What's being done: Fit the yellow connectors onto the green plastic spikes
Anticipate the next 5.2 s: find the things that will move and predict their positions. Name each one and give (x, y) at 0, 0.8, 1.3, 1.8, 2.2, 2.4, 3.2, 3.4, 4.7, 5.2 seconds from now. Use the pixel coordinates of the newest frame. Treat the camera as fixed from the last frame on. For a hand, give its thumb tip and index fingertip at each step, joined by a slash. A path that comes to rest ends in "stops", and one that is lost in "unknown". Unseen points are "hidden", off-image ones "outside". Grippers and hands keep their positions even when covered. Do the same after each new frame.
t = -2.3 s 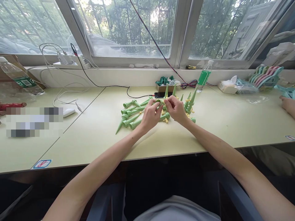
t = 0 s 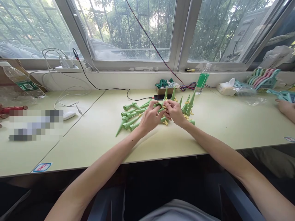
green plastic spike: (159, 105) (157, 105) (157, 104) (161, 103) (161, 100) (162, 100) (161, 103) (161, 104) stops
left hand: (165, 111)/(161, 114) (161, 106)/(158, 114) (160, 104)/(159, 114) (165, 108)/(163, 114) (162, 105)/(163, 110) (158, 102)/(157, 104) (163, 109)/(161, 108) (162, 105)/(162, 107) (162, 108)/(161, 105) (158, 100)/(156, 105)
right hand: (163, 101)/(166, 107) (162, 104)/(162, 109) (161, 105)/(161, 109) (164, 101)/(167, 109) (166, 100)/(166, 107) (166, 100)/(166, 106) (163, 102)/(164, 109) (163, 102)/(165, 107) (163, 102)/(166, 110) (165, 101)/(166, 108)

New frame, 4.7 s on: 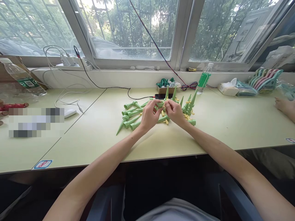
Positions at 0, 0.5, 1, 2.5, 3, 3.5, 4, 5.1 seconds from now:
left hand: (162, 108)/(162, 104) (159, 99)/(156, 104) (162, 101)/(160, 104) (159, 100)/(159, 107) (162, 101)/(158, 106) (165, 106)/(160, 102) (165, 112)/(162, 103) (158, 100)/(156, 108)

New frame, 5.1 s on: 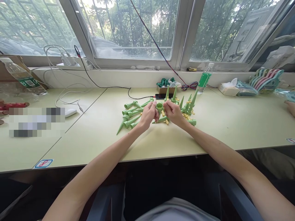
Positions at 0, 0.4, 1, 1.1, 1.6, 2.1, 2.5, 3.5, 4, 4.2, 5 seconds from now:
green plastic spike: (159, 107) (162, 109) (160, 105) (160, 104) (161, 103) (161, 103) (161, 104) (163, 103) (164, 108) (165, 111) (165, 104)
small yellow connector: (164, 104) (165, 104) (165, 104) (165, 104) (165, 104) (165, 104) (165, 104) (168, 102) (165, 103) (166, 104) (170, 102)
left hand: (158, 100)/(156, 108) (163, 102)/(160, 106) (166, 108)/(159, 102) (166, 109)/(159, 101) (165, 109)/(160, 102) (165, 110)/(161, 102) (165, 111)/(161, 104) (160, 102)/(159, 103) (165, 103)/(161, 107) (166, 106)/(160, 106) (162, 101)/(159, 108)
right hand: (164, 103)/(166, 110) (164, 103)/(167, 110) (165, 103)/(168, 110) (165, 103)/(167, 110) (165, 103)/(166, 109) (165, 102)/(166, 109) (164, 102)/(166, 109) (167, 100)/(168, 106) (166, 102)/(167, 108) (166, 102)/(167, 108) (170, 99)/(169, 105)

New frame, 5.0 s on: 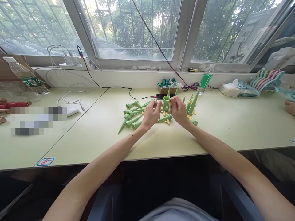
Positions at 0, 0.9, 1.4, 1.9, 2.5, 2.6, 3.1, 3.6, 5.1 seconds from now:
green plastic spike: (166, 104) (165, 105) (166, 103) (164, 102) (168, 110) (168, 110) (165, 105) (164, 107) (163, 103)
left hand: (163, 101)/(160, 108) (169, 107)/(165, 113) (166, 110)/(167, 106) (161, 99)/(164, 112) (169, 106)/(164, 111) (169, 108)/(164, 111) (167, 108)/(164, 106) (162, 99)/(166, 116) (168, 109)/(167, 107)

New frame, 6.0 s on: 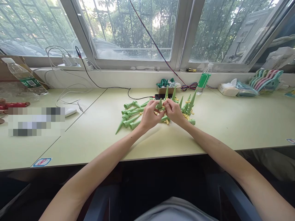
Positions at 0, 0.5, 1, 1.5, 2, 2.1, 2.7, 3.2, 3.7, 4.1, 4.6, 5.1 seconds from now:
small yellow connector: (164, 104) (162, 107) (162, 107) (161, 108) (162, 107) (162, 107) (161, 107) (161, 107) (161, 108) (160, 110) stops
left hand: (165, 111)/(164, 106) (163, 112)/(163, 101) (164, 110)/(163, 101) (163, 110)/(163, 97) (161, 112)/(163, 96) (161, 112)/(163, 97) (161, 113)/(163, 99) (159, 114)/(163, 103) (161, 113)/(162, 107) stops
right hand: (163, 101)/(165, 108) (161, 103)/(163, 110) (162, 102)/(162, 108) (160, 103)/(163, 111) (158, 107)/(163, 113) (158, 108)/(162, 113) (156, 109)/(163, 115) (157, 110)/(163, 115) (158, 107)/(162, 115) (159, 108)/(162, 114) (160, 107)/(162, 113) (158, 109)/(161, 115)

